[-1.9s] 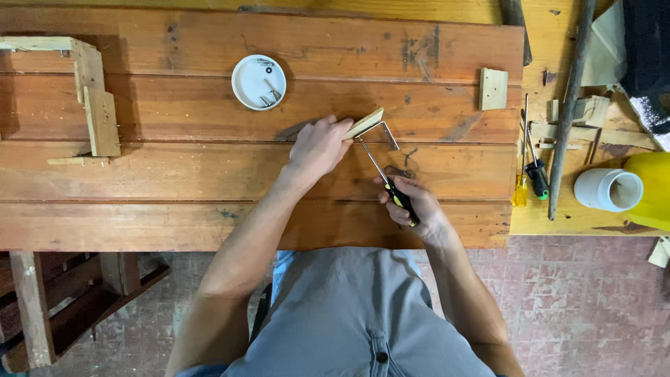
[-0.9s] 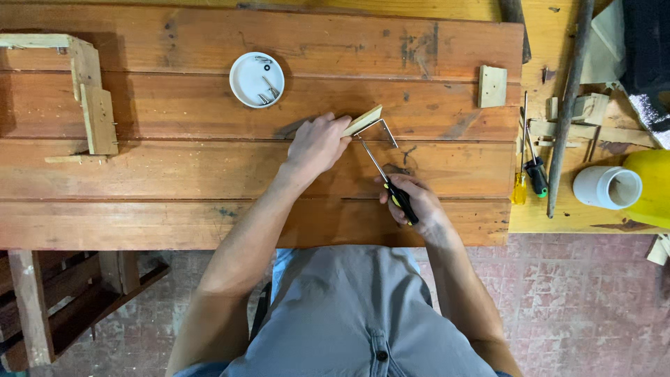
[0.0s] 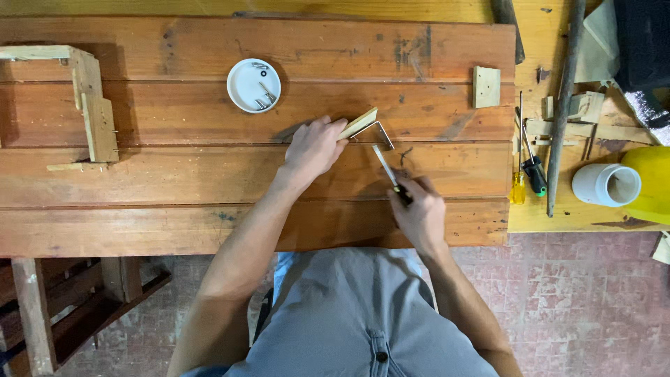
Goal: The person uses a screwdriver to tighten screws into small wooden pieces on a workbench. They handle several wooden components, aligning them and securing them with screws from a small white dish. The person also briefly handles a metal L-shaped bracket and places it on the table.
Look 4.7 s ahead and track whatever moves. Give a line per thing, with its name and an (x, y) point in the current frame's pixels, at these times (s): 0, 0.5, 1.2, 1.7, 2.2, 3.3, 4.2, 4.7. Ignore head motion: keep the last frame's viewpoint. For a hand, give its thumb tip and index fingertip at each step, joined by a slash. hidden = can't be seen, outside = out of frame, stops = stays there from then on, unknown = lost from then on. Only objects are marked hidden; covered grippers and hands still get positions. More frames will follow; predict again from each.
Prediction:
black and yellow screwdriver: (396, 184) (433, 161) (435, 167) stops
long wooden slat with holes: (352, 128) (350, 126) (352, 127) (352, 127) (342, 123) (319, 133) (330, 130) (368, 123)
metal L-shaped bracket: (377, 123) (377, 122) (377, 123) (377, 125) (387, 141) stops
small metal screw: (355, 139) (355, 139) hidden hidden (371, 149) (253, 87) hidden hidden
left hand: (343, 141)/(345, 133) (342, 143)/(345, 130) (343, 142)/(346, 132) (343, 145)/(346, 131) (341, 142)/(341, 110) (274, 133)/(271, 130) (304, 161)/(283, 132) (344, 141)/(336, 106)
right hand: (392, 193)/(396, 181) (416, 157)/(429, 147) (355, 144)/(358, 146) (361, 150)/(364, 147) (373, 153)/(371, 145) (260, 86)/(253, 89) (363, 118)/(354, 96) (413, 133)/(413, 90)

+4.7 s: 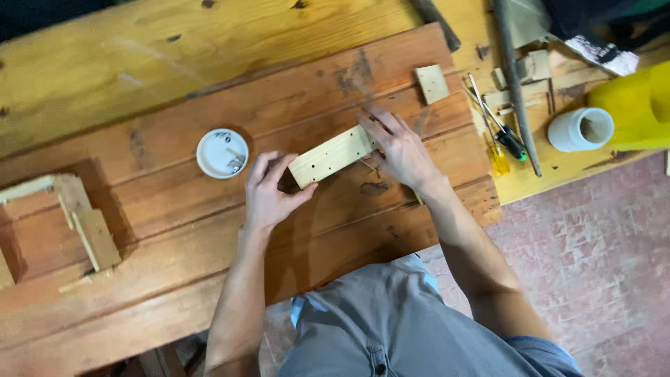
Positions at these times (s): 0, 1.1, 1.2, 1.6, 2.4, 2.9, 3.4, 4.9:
long wooden slat with holes: (332, 156) (451, 74) (450, 70) (431, 74) (434, 74) (438, 80) stops
metal L-shaped bracket: (365, 163) (365, 163) (365, 163) (365, 163) (365, 163) (365, 163) (349, 154) (270, 112)
small square wooden block: (431, 84) (428, 85) (417, 83) (421, 72) (439, 70) stops
left hand: (313, 181)/(294, 155) (434, 101)/(434, 60) (423, 103)/(422, 56) (429, 90)/(425, 42) (446, 87)/(449, 43) (428, 86)/(420, 49) (340, 177)/(331, 166) (246, 138)/(246, 140)
right hand: (374, 152)/(358, 117) (457, 107)/(485, 94) (456, 102)/(486, 90) (436, 105)/(462, 91) (441, 107)/(466, 92) (442, 106)/(460, 87) (371, 170)/(367, 157) (290, 124)/(289, 122)

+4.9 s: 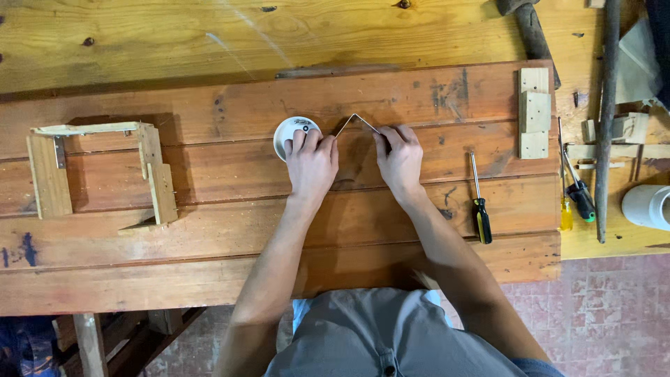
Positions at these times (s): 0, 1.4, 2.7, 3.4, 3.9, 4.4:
black and yellow screwdriver: (478, 201) (485, 206) (507, 208) stops
left hand: (333, 139)/(332, 141) (480, 218)/(471, 189) (293, 268)/(269, 253) (153, 306)/(124, 298) (143, 246)/(83, 233) (127, 248)/(87, 223)
right hand: (377, 135)/(378, 133) (492, 220)/(502, 210) (328, 247)/(328, 238) (178, 265)/(170, 256) (137, 222)/(107, 224) (142, 234)/(128, 235)

